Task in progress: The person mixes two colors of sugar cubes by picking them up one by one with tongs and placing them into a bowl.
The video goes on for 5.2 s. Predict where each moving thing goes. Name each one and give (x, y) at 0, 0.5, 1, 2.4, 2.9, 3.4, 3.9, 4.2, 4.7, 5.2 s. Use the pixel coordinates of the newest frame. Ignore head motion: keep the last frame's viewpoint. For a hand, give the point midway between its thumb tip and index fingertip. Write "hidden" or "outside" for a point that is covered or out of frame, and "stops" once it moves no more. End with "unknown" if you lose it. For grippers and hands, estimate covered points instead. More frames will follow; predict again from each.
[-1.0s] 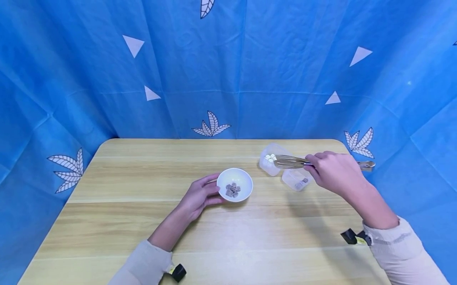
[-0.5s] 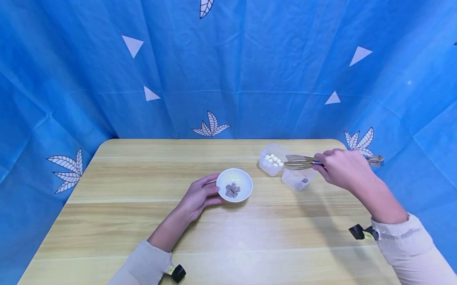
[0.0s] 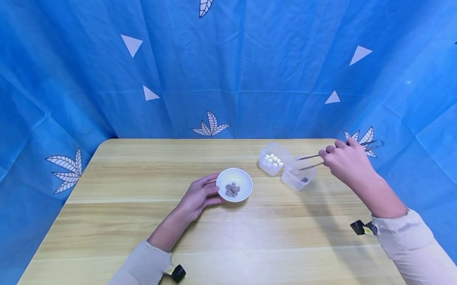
metal tongs: (330, 156) (327, 160) (323, 165) (321, 165) (325, 164) (323, 159) (308, 158) (296, 160) (278, 166) (276, 167)
brown sugar cube: hidden hidden hidden (298, 174) (297, 174) (292, 166) (275, 167) (262, 168) (247, 177) (241, 188)
right hand: (323, 159) (322, 159) (320, 173) (318, 169) (320, 171) (317, 165) (301, 164) (288, 165) (271, 173) (268, 174)

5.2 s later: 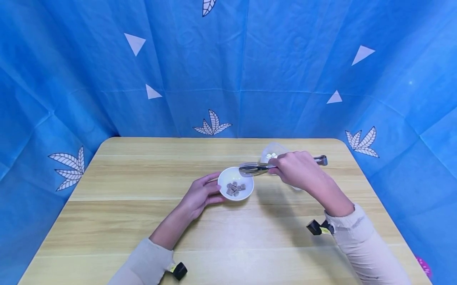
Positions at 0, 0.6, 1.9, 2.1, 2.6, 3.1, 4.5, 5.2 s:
metal tongs: (278, 166) (295, 162) (331, 160) (331, 162) (328, 166) (323, 168) (328, 166) (333, 162)
right hand: (270, 173) (286, 165) (323, 167) (323, 169) (323, 171) (320, 170) (323, 171) (325, 167)

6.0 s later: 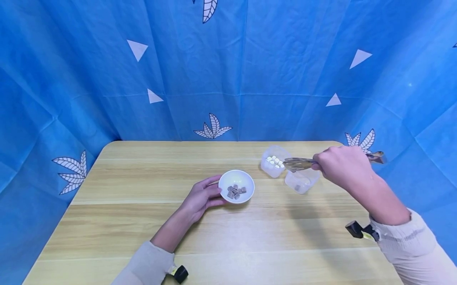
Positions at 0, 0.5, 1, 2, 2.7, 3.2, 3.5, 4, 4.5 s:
metal tongs: (325, 162) (304, 160) (283, 166) (292, 162) (309, 162) (327, 163) (331, 165) (337, 167) (334, 164)
brown sugar cube: (293, 170) (268, 168) (250, 175) (240, 185) stops
right hand: (315, 169) (294, 167) (273, 172) (280, 165) (299, 164) (316, 166) (321, 168) (328, 168) (328, 166)

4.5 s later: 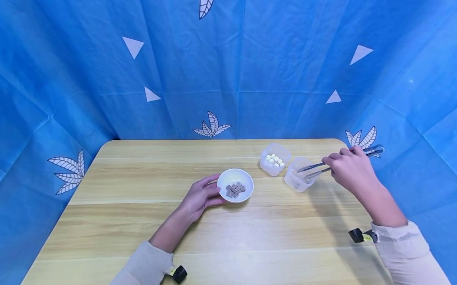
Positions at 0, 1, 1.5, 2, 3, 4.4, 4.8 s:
metal tongs: (334, 162) (322, 160) (316, 160) (320, 162) (333, 167) (327, 167) (315, 168)
brown sugar cube: (297, 185) (297, 185) (297, 185) (297, 185) (299, 174) (288, 158) (276, 161)
right hand: (328, 164) (316, 166) (312, 167) (318, 168) (329, 170) (319, 166) (307, 169)

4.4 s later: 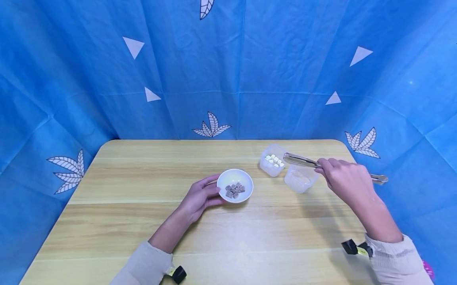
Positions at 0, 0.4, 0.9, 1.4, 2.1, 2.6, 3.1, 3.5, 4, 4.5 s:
metal tongs: (327, 168) (315, 169) (297, 173) (285, 176) (285, 175) (292, 168) (302, 162) (306, 160) (302, 156) (299, 153)
brown sugar cube: (288, 158) (276, 161) (260, 169) (249, 175) (242, 185) stops
right hand: (319, 167) (307, 169) (291, 175) (278, 177) (277, 176) (285, 169) (296, 161) (299, 159) (294, 157) (293, 158)

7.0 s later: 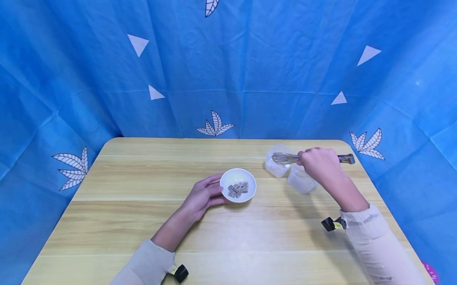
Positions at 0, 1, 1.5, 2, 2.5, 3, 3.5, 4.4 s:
metal tongs: (308, 159) (308, 158) (295, 163) (284, 167) (288, 163) (305, 157) (310, 157) (306, 157)
white sugar cube: (276, 160) (274, 152) (259, 159) (250, 165) (238, 181) stops
right hand: (299, 163) (297, 160) (284, 165) (273, 171) (278, 164) (295, 155) (300, 156) (295, 160)

